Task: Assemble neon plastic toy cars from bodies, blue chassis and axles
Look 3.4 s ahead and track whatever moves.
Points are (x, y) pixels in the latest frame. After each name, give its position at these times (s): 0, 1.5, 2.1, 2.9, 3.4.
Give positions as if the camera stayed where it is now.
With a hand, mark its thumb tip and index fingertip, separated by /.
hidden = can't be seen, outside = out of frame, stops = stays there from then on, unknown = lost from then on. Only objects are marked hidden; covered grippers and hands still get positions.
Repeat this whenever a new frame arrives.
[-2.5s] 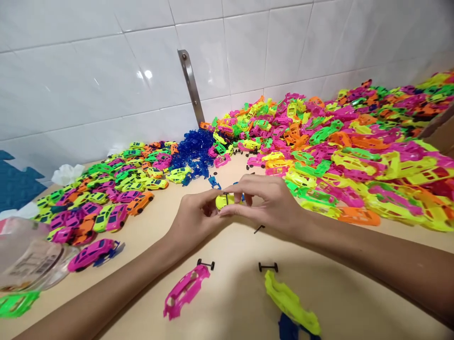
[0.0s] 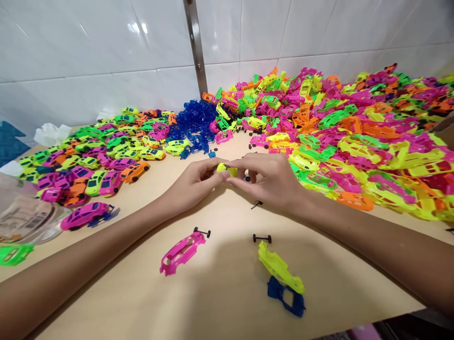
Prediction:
right hand: (229, 177)/(225, 171) (231, 171)/(232, 173) (233, 170)/(231, 172) (233, 174)/(227, 175) (236, 174)/(230, 179)

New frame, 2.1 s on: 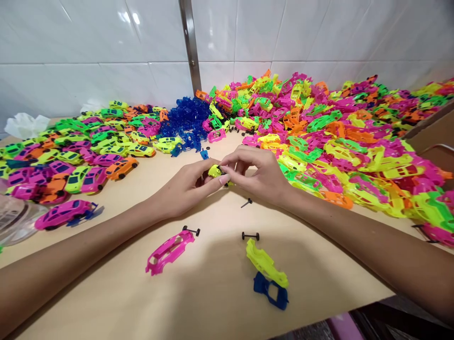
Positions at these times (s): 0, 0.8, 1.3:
left hand: (228, 178)/(228, 178) (219, 176)/(229, 173) (220, 172)/(225, 174)

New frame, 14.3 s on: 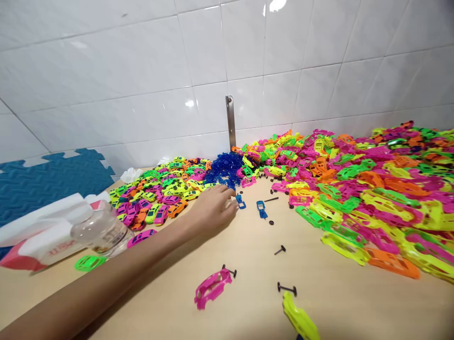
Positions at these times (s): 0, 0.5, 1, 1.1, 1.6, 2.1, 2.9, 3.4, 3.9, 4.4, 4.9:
blue plastic car insert: (240, 201) (238, 205) (240, 207) (242, 208) (251, 238) (258, 217) (262, 206) (266, 206) (254, 219) (248, 210) (245, 213)
left hand: (236, 203)/(236, 200) (242, 208)/(247, 200) (239, 210)/(242, 210) (237, 213)/(243, 214) (247, 264)/(240, 262) (242, 219)/(240, 216) (234, 210)/(240, 204) (237, 212)/(241, 205) (248, 226)/(251, 220) (243, 212)/(243, 211) (242, 214)/(241, 214)

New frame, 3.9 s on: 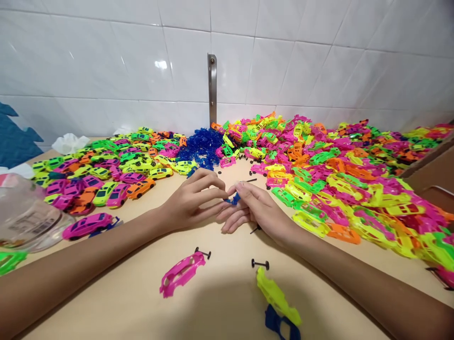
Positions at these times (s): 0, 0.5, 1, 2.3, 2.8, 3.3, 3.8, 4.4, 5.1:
blue plastic car insert: (233, 199) (227, 191) (224, 194) (231, 193) (225, 193) (225, 192) (227, 190) (224, 183) (254, 228)
yellow car chassis: (311, 225) (311, 225) (311, 225) (311, 225) (311, 225) (311, 225) (311, 225) (311, 225) (287, 229)
left hand: (226, 207)/(230, 201) (222, 193)/(222, 192) (220, 195)/(219, 194) (223, 208)/(230, 188) (223, 201)/(222, 191) (224, 202)/(223, 188) (226, 202)/(223, 186) (218, 188)/(215, 189) (219, 191)/(217, 196)
right hand: (235, 183)/(228, 196) (237, 192)/(228, 191) (236, 211)/(225, 202) (230, 213)/(222, 215) (245, 191)/(237, 170) (242, 194)/(233, 176) (253, 179)/(243, 172) (289, 151)/(280, 152) (260, 173)/(255, 168)

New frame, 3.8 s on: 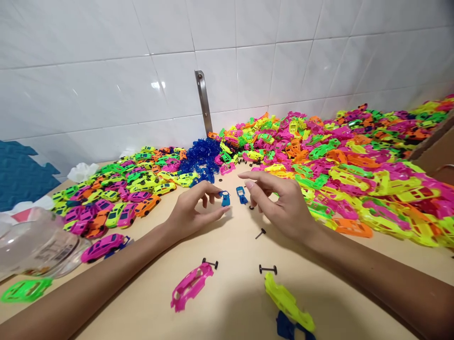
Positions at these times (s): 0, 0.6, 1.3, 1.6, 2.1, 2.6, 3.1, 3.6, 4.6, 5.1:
blue plastic car insert: (225, 198) (221, 191) (255, 233) stops
pink car body: hidden hidden hidden (243, 183) (220, 183) (212, 190) (189, 196) (177, 194) (217, 200) (219, 201)
dark blue plastic car insert: hidden hidden hidden hidden hidden hidden hidden (205, 177) (218, 190) (218, 193)
yellow car chassis: (316, 221) (316, 221) (294, 229) (284, 254) stops
left hand: (227, 209)/(221, 194) (218, 196)/(215, 198) (219, 199)/(218, 204) (221, 200)/(223, 193) (223, 199)/(230, 189) (216, 194)/(221, 187) (197, 200)/(200, 191) (181, 194)/(183, 193) (218, 183)/(223, 197) (219, 185)/(225, 207)
right hand: (248, 184)/(239, 178) (282, 151)/(275, 153) (259, 175)/(254, 170) (262, 166)/(253, 167) (239, 204)/(230, 191) (243, 198)/(237, 194) (222, 204)/(216, 203) (208, 181)/(205, 175) (231, 199)/(214, 196) (234, 200)/(219, 198)

